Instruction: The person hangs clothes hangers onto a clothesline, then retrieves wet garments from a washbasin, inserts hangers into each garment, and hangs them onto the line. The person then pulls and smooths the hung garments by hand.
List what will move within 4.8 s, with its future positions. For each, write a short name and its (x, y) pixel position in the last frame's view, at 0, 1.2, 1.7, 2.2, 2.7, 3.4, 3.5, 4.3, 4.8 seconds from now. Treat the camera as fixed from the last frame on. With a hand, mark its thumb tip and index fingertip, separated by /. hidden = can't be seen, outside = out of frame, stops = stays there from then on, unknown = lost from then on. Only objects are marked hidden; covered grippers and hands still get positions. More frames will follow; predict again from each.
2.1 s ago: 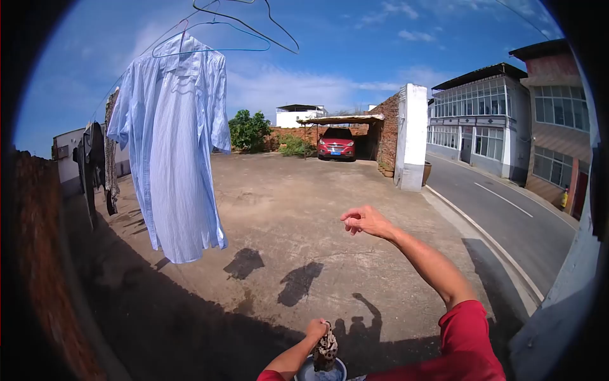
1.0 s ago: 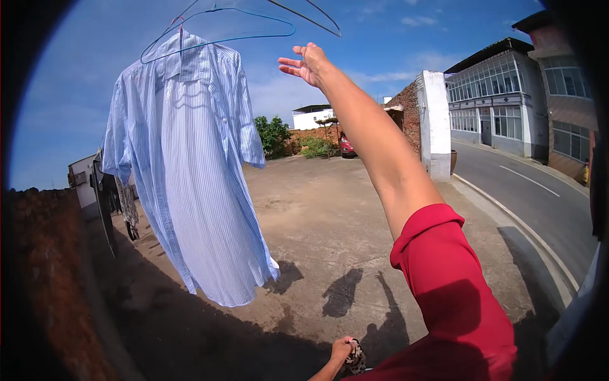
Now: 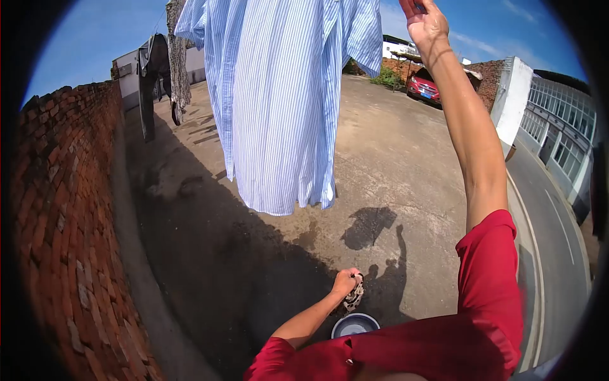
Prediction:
beige polka-dot blouse: (354, 293) (419, 283) (437, 280) (442, 290) (450, 295) (470, 278) (469, 281) (403, 273) (430, 287)
blue wire hanger: hidden (429, 268) (451, 274) (460, 282) (458, 284) (480, 276) (479, 278) (411, 240) (439, 255)
left hand: (359, 278)/(360, 277) (402, 265)/(399, 259) (424, 270)/(422, 260) (415, 271)/(417, 265) (425, 278)/(423, 275) (480, 263)/(474, 258) (477, 263)/(472, 259) (407, 245)/(399, 247) (433, 258)/(429, 257)
right hand: outside (443, 257)/(440, 255) (457, 267)/(456, 269) (468, 274)/(468, 279) (468, 283)/(467, 283) (477, 271)/(475, 276) (479, 268)/(474, 276) (442, 257)/(440, 255) (448, 261)/(446, 257)

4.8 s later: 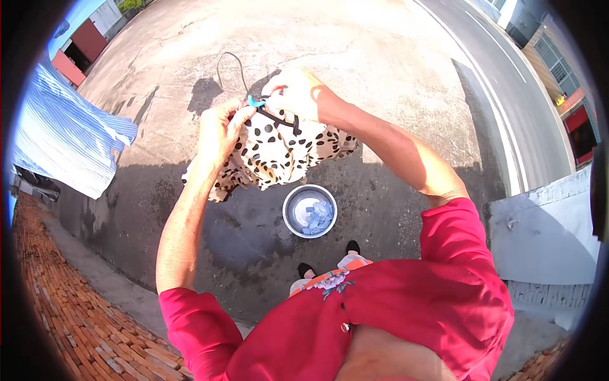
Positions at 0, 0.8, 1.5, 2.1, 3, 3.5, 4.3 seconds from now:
beige polka-dot blouse: (271, 150) (371, 102) (336, 103) (261, 47) hidden hidden hidden
blue wire hanger: (255, 103) (357, 45) (288, 19) hidden hidden hidden hidden
left hand: (252, 111)/(249, 112) (309, 72)/(300, 71) (253, 49)/(246, 67) (149, 190)/(97, 213) unknown
right hand: (272, 102)/(272, 98) (380, 44)/(376, 50) (382, 37)/(373, 39) outside unknown

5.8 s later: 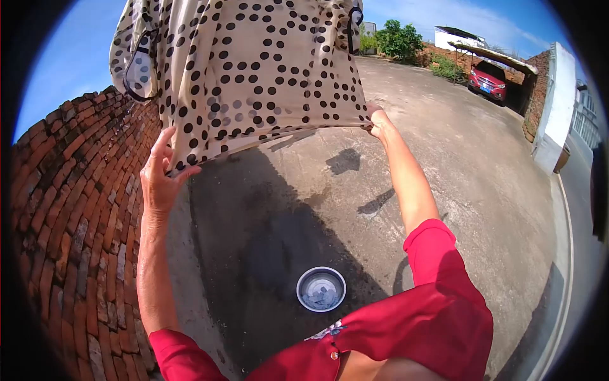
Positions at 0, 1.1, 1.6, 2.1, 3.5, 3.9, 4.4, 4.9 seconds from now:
beige polka-dot blouse: (257, 71) (237, 105) (280, 144) hidden hidden hidden hidden hidden
plain light blue shirt: (323, 295) (323, 295) (323, 295) (323, 295) (306, 332) (305, 315) (302, 319) (313, 327)
left hand: (199, 167)/(171, 127) (170, 156)/(165, 146) (188, 164)/(186, 163) unknown
right hand: (360, 103)/(356, 104) (306, 116)/(306, 125) (363, 144)/(366, 153) unknown

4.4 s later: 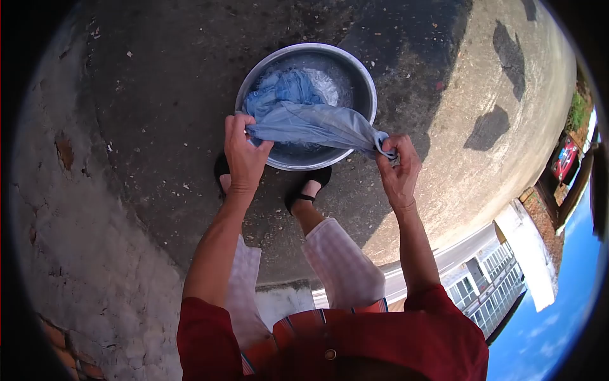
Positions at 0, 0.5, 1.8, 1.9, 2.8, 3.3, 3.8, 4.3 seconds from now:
plain light blue shirt: (304, 119) (296, 107) hidden hidden hidden hidden hidden hidden
left hand: (274, 136)/(259, 122) (302, 115)/(308, 88) unknown
right hand: (380, 156)/(384, 149) (314, 102)/(313, 81) unknown

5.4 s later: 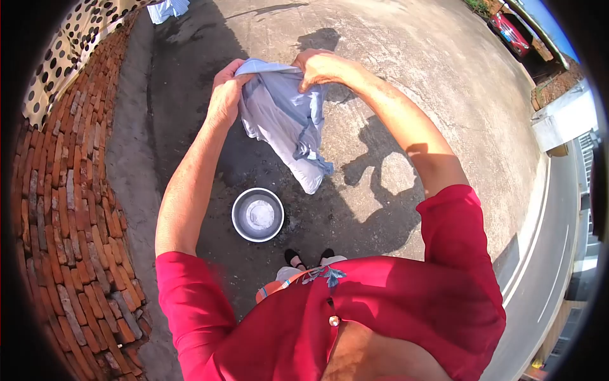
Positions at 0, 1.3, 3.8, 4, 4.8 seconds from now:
plain light blue shirt: (284, 114) (268, 2) hidden (357, 113) (421, 128)
left hand: (254, 68)/(257, 66) outside unknown
right hand: (302, 90)/(299, 78) outside unknown

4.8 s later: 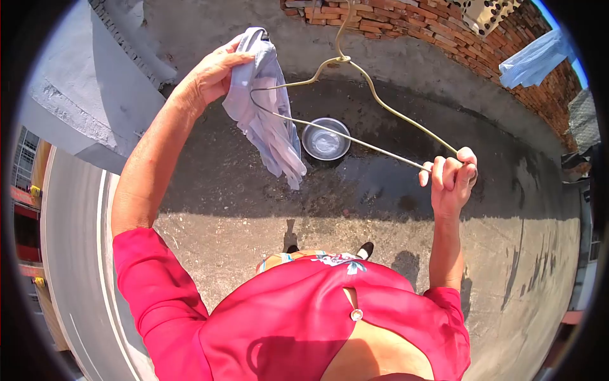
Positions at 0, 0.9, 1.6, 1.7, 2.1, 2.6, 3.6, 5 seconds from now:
plain light blue shirt: (264, 110) (254, 74) (221, 36) (224, 26) (246, 17) outside outside (251, 11)
bronze metal hanger: (354, 107) (305, 41) (273, 13) (281, 0) outside outside outside outside
left hand: (259, 54)/(266, 35) (248, 1)/outside outside outside outside outside outside outside
right hand: (479, 170)/(458, 157) (401, 83)/(382, 69) (317, 34)/(326, 27) (276, 41)/(296, 34) (297, 17)/(296, 18) outside outside (262, 3)/(267, 1)

